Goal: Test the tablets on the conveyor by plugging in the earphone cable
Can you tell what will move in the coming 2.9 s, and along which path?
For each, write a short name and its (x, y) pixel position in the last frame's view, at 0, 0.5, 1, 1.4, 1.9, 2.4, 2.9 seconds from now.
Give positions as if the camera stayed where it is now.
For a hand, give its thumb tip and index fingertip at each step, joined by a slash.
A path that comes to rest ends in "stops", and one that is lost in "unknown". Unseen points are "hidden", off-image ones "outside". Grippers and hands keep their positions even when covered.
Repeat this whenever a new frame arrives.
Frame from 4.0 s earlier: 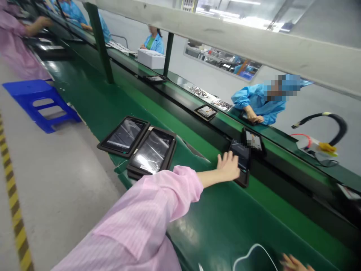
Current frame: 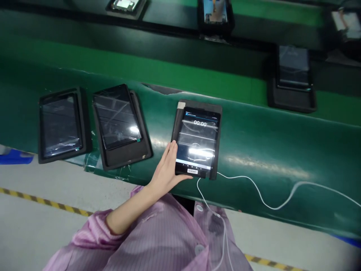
white earphone cable: hidden hidden (286, 187) (254, 103) (248, 92) (245, 90) (243, 85)
left hand: (191, 176)/(175, 141) (189, 167)/(174, 135) (195, 167)/(180, 129) (196, 169)/(182, 129) stops

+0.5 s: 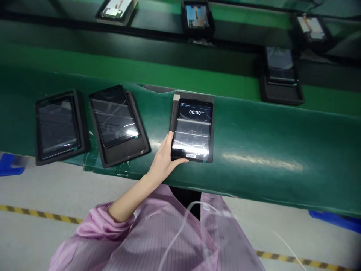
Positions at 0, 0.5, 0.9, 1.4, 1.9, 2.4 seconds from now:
white earphone cable: hidden (271, 166) (239, 96) (233, 87) (231, 85) (228, 81)
left hand: (186, 159)/(169, 129) (191, 159)/(175, 124) (192, 161)/(177, 123) stops

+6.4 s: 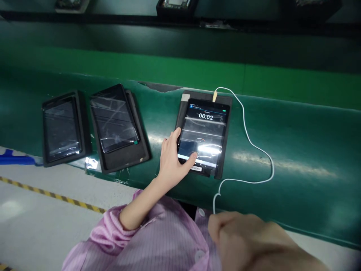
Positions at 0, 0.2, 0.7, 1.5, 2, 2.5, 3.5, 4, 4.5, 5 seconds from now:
black tablet with white sticker on taped foam tray: (204, 135) (204, 135) (207, 134) (206, 134) (204, 137) (204, 137) (205, 138) (207, 148) (215, 140) (268, 47)
white earphone cable: hidden (267, 156) (269, 159) (268, 159) (251, 186) (240, 180) (238, 182) (234, 179) (259, 156) (262, 159)
left hand: (194, 153)/(181, 129) (195, 155)/(180, 127) (198, 156)/(178, 126) (195, 157)/(179, 128) (197, 173)/(179, 128) (191, 166)/(177, 131) (190, 166)/(178, 131) (193, 166)/(180, 130) (198, 168)/(192, 125) (247, 90)/(234, 55)

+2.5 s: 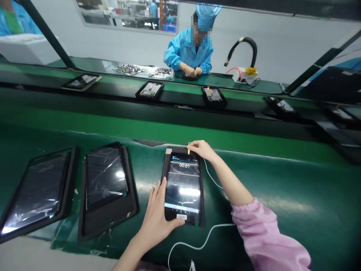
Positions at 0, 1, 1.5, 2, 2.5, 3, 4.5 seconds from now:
black tablet with white sticker on taped foam tray: (184, 186) (184, 187) (186, 197) (191, 189) (211, 130) (209, 142) (209, 142)
black tablet on foam tray: (107, 184) (107, 184) (107, 184) (107, 184) (107, 184) (108, 186) (171, 210)
white earphone cable: (220, 224) (219, 227) (217, 225) (229, 197) (234, 200) (234, 196) (220, 190)
left hand: (178, 216)/(164, 179) (177, 216)/(165, 179) (179, 215)/(166, 178) (185, 216)/(176, 173) (209, 146)/(197, 126) (101, 169)/(100, 163) (146, 207)/(150, 192)
right hand: (186, 147)/(188, 150) (185, 147)/(189, 150) (189, 136)/(190, 138) (247, 140)/(244, 146) (250, 144)/(250, 149) (229, 146)/(231, 147) (195, 182)/(191, 183)

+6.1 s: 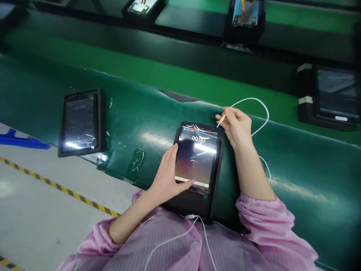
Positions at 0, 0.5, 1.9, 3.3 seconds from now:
white earphone cable: (266, 124) (259, 153) (261, 154) (268, 180)
left hand: (192, 178)/(178, 144) (191, 194)/(178, 150) (191, 192)/(178, 150) (186, 177)/(176, 148)
right hand: (223, 108)/(224, 111) (209, 103)/(216, 109) (199, 112)/(207, 112) (195, 243)/(190, 243)

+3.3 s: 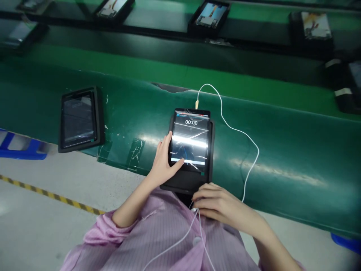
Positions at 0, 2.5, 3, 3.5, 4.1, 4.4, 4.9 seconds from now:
white earphone cable: (255, 147) hidden hidden (233, 154) (232, 150) (232, 151) (231, 154)

